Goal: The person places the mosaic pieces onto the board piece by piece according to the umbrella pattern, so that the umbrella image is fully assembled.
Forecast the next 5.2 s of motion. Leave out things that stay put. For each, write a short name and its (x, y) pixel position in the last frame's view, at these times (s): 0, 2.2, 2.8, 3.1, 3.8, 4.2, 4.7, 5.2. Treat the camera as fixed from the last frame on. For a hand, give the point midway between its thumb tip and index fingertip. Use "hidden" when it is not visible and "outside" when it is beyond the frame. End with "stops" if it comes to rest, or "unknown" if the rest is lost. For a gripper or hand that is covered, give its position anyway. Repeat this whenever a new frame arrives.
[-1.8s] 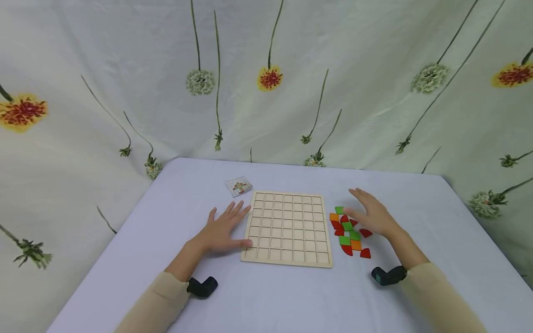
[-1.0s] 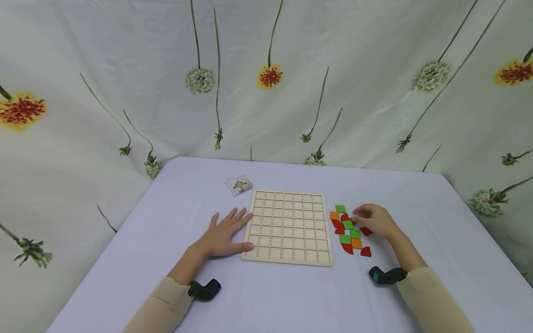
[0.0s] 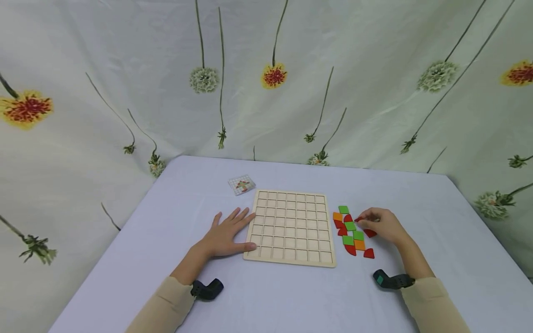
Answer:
red triangle tile: (358, 219) (295, 193) (290, 198) stops
right hand: (347, 220) (285, 192) (280, 194) (279, 195) (280, 195) (287, 196) (303, 198) (323, 201)

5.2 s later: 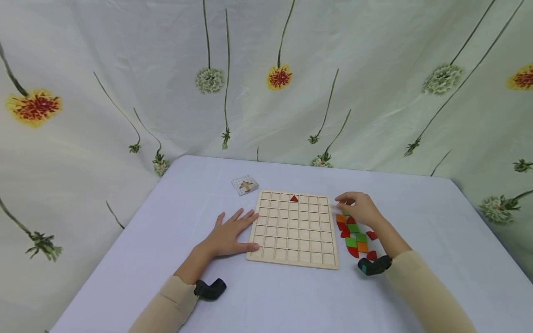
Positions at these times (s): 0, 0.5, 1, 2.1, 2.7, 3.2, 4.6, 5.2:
red quarter-circle tile: (351, 220) (351, 220) (350, 220) (350, 219) (352, 219) (350, 209) (306, 204) (303, 206)
right hand: (326, 203) (339, 212) (339, 219) (337, 217) (341, 220) (335, 209) (295, 202) (292, 204)

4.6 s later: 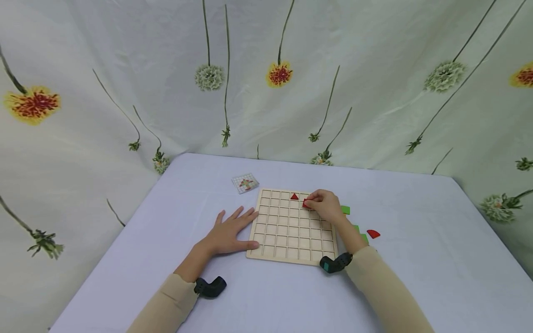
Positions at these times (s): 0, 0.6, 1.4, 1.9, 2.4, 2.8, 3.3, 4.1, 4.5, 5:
green square tile: (346, 210) (346, 210) (346, 210) (346, 210) (346, 210) (346, 210) (344, 209) (346, 209) (343, 208) (330, 203)
right hand: (296, 201) (292, 202) (292, 204) (296, 201) (313, 200) (329, 201) (335, 206) (335, 207) (333, 203) (320, 199)

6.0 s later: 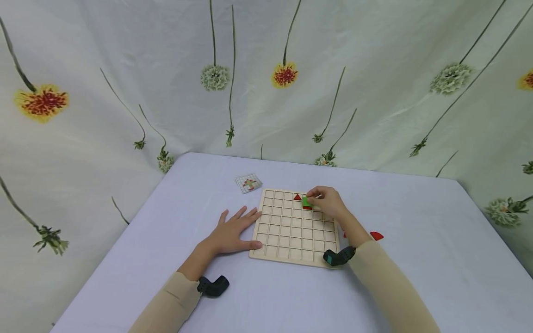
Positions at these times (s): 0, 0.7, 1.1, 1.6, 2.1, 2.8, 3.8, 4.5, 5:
right hand: (296, 198) (287, 200) (287, 201) (289, 201) (304, 200) (332, 209) (365, 229) (365, 235) (364, 229)

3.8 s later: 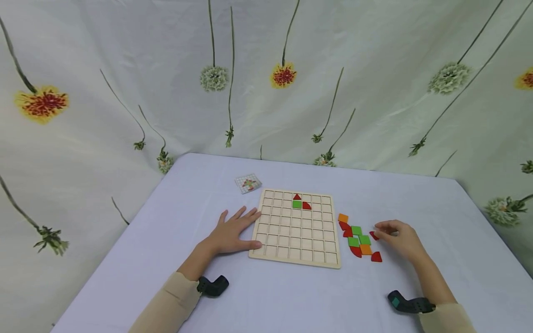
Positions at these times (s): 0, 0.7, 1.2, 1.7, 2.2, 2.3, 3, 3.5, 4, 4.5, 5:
red quarter-circle tile: (375, 235) (377, 234) (375, 231) (359, 220) (340, 213) (337, 212) (311, 205) (296, 201) (289, 203) stops
right hand: (364, 229) (364, 234) (363, 228) (348, 217) (330, 211) (326, 210) (301, 204) (286, 199) (278, 199) stops

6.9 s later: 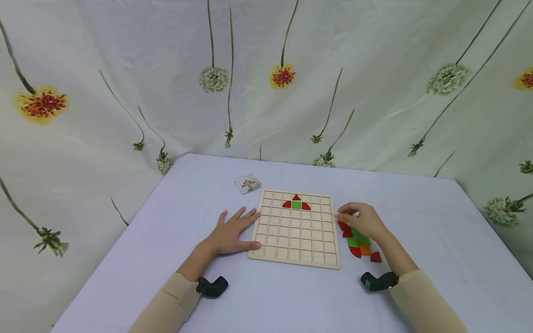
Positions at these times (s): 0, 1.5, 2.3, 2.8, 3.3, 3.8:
red quarter-circle tile: (343, 226) (342, 224) (330, 218) (317, 215) stops
right hand: (327, 214) (329, 226) (319, 216) (307, 212) stops

